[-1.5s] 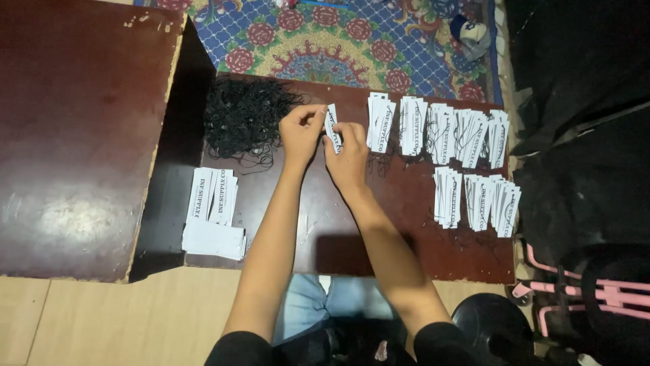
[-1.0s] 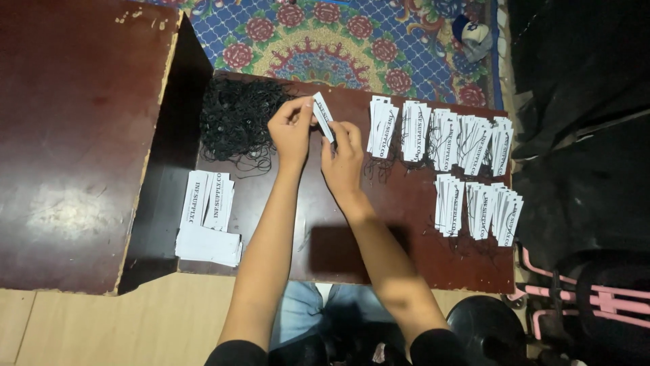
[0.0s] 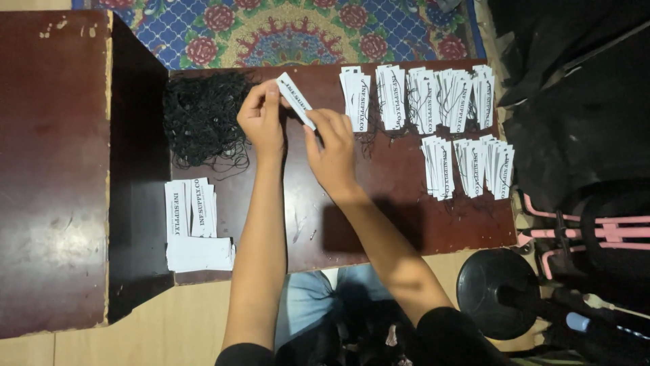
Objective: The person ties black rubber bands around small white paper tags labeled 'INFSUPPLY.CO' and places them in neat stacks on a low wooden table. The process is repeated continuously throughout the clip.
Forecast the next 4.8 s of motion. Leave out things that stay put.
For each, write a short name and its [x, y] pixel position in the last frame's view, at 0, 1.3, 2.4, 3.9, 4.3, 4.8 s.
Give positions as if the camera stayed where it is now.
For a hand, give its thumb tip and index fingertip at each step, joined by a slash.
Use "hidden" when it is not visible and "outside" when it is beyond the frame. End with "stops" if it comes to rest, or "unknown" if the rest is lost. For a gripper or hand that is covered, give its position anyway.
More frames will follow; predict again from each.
white paper tag: [297, 101] [505, 176] stops
black elastic band: hidden hidden [259, 118] [272, 118] [275, 116] [289, 128]
left hand: [274, 84]/[278, 81] [251, 90]/[273, 90] [187, 103]/[229, 104] [263, 86]/[268, 83] [268, 87]/[271, 83] [282, 89]/[283, 85]
right hand: [306, 126]/[305, 113] [503, 194]/[514, 186] [271, 131]/[261, 119] [275, 159]/[278, 163] [283, 176]/[289, 176] [222, 183]/[223, 177]

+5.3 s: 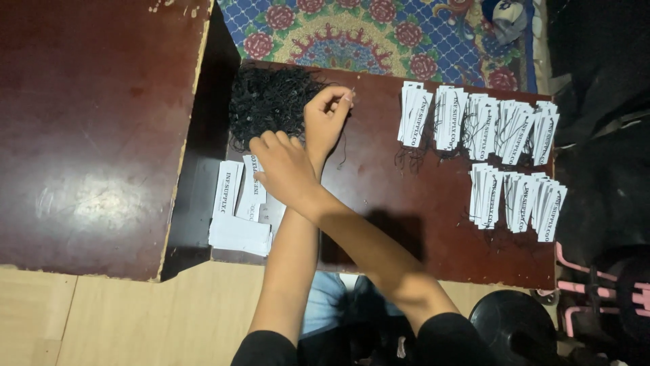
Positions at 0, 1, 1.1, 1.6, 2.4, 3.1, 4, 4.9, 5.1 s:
white paper tag: [252, 188] [373, 107] [379, 104] [380, 106] [376, 109] [377, 109] [368, 140] [355, 97] [354, 102]
black elastic band: [344, 132] [347, 135] [349, 135] [353, 135] [352, 136] [353, 136] [358, 135] [360, 107] [354, 104]
left hand: [348, 96]/[353, 94] [351, 96]/[354, 91] [354, 91]/[359, 89] [360, 97]/[365, 94] [356, 97]/[361, 91] [357, 95]/[364, 91] [367, 110]/[370, 113] [334, 83]/[337, 82] [336, 84]/[338, 81]
right hand: [260, 176]/[255, 149] [385, 112]/[380, 106] [386, 110]/[387, 101] [380, 111]/[388, 105] [373, 114]/[381, 111] [375, 114]/[381, 112] [374, 114]/[375, 111] [386, 118]/[383, 116] [375, 118]/[373, 117]

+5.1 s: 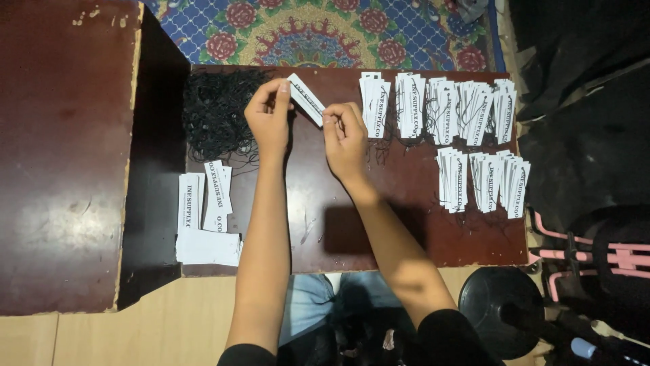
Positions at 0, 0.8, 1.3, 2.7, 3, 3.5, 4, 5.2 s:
white paper tag: [307, 100] [368, 131] [412, 175] [416, 180] stops
black elastic band: [307, 103] [368, 131] [412, 174] [418, 180] stops
black elastic band: hidden hidden hidden hidden [268, 125] [307, 101] [292, 97] [297, 111]
left hand: [285, 83]/[288, 80] [301, 86]/[308, 85] [304, 88]/[311, 88] [215, 98]/[249, 101] [206, 106]/[245, 103] [303, 92]/[303, 123] [277, 84]/[280, 75] [236, 83]/[235, 68]
right hand: [329, 115]/[326, 114] [359, 153]/[374, 147] [406, 189]/[420, 189] [276, 126]/[273, 114] [272, 130]/[270, 129] [319, 100]/[314, 96] [309, 107]/[303, 107] [324, 112]/[323, 118]

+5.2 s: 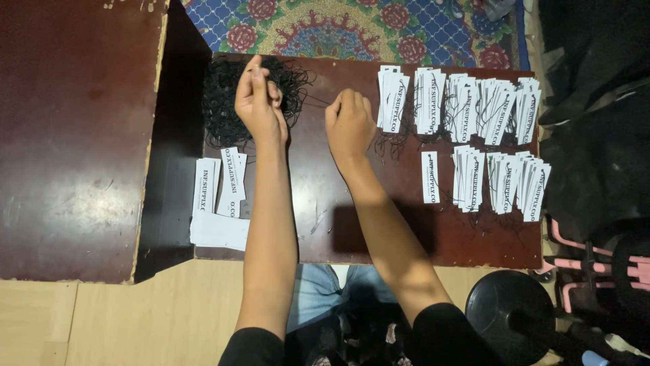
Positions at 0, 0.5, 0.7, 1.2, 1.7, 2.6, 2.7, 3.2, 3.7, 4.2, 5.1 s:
white paper tag: [234, 174] [234, 174] [228, 179] [234, 158] [331, 101] [356, 95] [369, 96] [370, 92] [341, 99] [345, 104] [340, 125]
black elastic band: [315, 102] [319, 99] [320, 104] [318, 107] [316, 111] [325, 106] [322, 105] [322, 104] [329, 104] [332, 106] [338, 104]
left hand: [257, 72]/[257, 57] [317, 81]/[317, 74] [318, 84]/[322, 78] [318, 84]/[319, 78] [322, 83]/[323, 76] [323, 86]/[328, 80] [317, 82]/[322, 77] [320, 83]/[326, 81] [332, 95]/[340, 90] [333, 94]/[343, 87] [332, 98]/[337, 111]
right hand: [342, 104]/[341, 110] [252, 131]/[244, 127] [227, 187]/[220, 152] [233, 165]/[230, 148] [340, 104]/[332, 101] [349, 99]/[358, 73] [363, 97]/[374, 71] [372, 97]/[368, 75] [343, 102]/[339, 82] [338, 104]/[341, 83] [345, 99]/[342, 101]

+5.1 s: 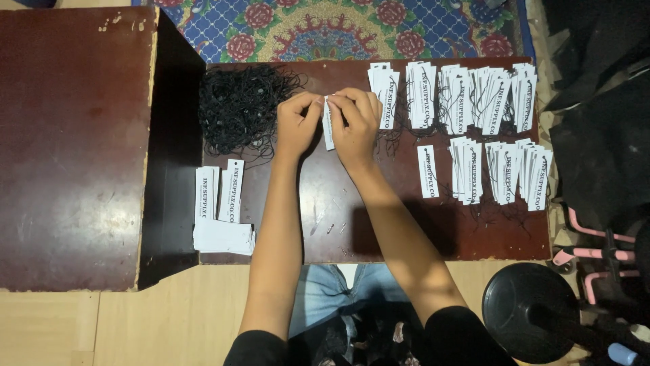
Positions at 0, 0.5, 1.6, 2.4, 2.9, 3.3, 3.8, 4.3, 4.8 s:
white paper tag: [329, 124] [315, 103] [318, 100] [314, 89] [386, 142] [428, 169] stops
black elastic band: [324, 104] [310, 100] [310, 95] [308, 83] [386, 141] [431, 168] stops
left hand: [320, 99]/[326, 110] [300, 83]/[308, 84] [301, 84]/[303, 80] [291, 81]/[297, 81] [306, 78]/[316, 85] [314, 80]/[322, 88] [262, 79]/[287, 88] [235, 87]/[270, 89] [256, 77]/[282, 91]
right hand: [332, 98]/[328, 101] [314, 120]/[314, 124] [311, 116]/[322, 107] [321, 106]/[325, 100] [382, 164]/[392, 157] [427, 183]/[436, 179] [373, 165]/[380, 159] [290, 108]/[290, 93] [300, 95]/[295, 93]

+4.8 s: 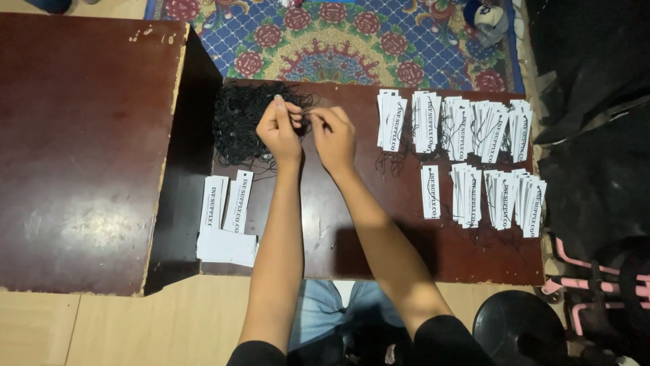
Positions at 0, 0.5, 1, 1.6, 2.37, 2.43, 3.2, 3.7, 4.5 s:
black elastic band: [306, 112] [320, 111] [326, 105] [333, 106] [323, 108] [322, 109] [330, 114] [334, 114] [316, 112]
left hand: [276, 96]/[299, 110] [306, 99]/[318, 116] [306, 100]/[308, 114] [334, 110]/[335, 96] [300, 101]/[302, 99] [296, 101]/[298, 99] [325, 118]/[336, 104] [330, 115]/[332, 106] [323, 112]/[323, 104]
right hand: [314, 115]/[310, 112] [342, 106]/[335, 105] [361, 103]/[354, 99] [339, 105]/[334, 100] [352, 105]/[345, 122] [354, 104]/[346, 119] [338, 109]/[339, 115] [336, 113]/[335, 117] [317, 117]/[311, 116]

